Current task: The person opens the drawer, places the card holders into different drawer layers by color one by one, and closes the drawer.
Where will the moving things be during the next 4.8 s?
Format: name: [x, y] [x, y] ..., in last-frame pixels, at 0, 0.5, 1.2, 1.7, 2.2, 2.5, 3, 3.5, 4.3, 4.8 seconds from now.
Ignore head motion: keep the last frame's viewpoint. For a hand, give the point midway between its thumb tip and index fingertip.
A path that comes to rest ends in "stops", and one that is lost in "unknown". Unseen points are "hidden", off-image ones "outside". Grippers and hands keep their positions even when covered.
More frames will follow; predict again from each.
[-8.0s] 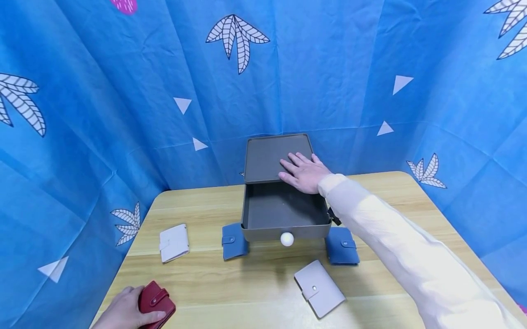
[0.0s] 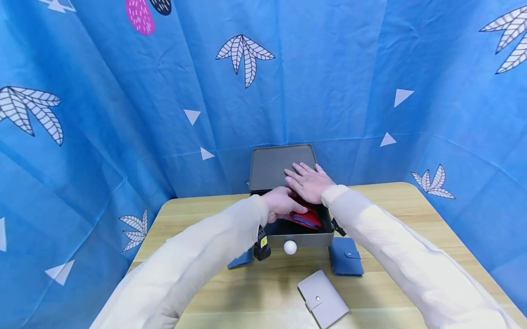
left hand: [305, 206] [302, 207] [303, 205] [302, 203] [302, 203] [298, 204] [279, 191] [260, 178] [276, 176] [277, 177]

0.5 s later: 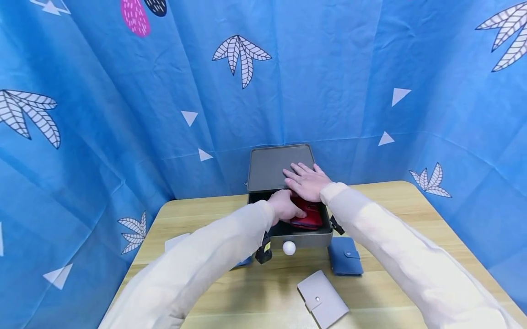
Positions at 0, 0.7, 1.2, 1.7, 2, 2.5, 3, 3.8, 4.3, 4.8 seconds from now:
left hand: [300, 206] [301, 205] [300, 203] [300, 203] [296, 204] [277, 191] [258, 179] [273, 176] [274, 177] unknown

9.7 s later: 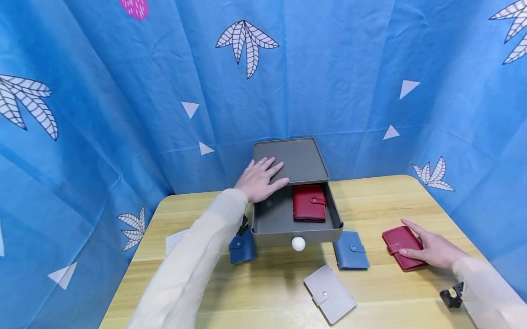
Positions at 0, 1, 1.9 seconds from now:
red card holder with loop strap: [405, 248] [403, 253] [394, 227]
right hand: [400, 237] [400, 245] [395, 223]

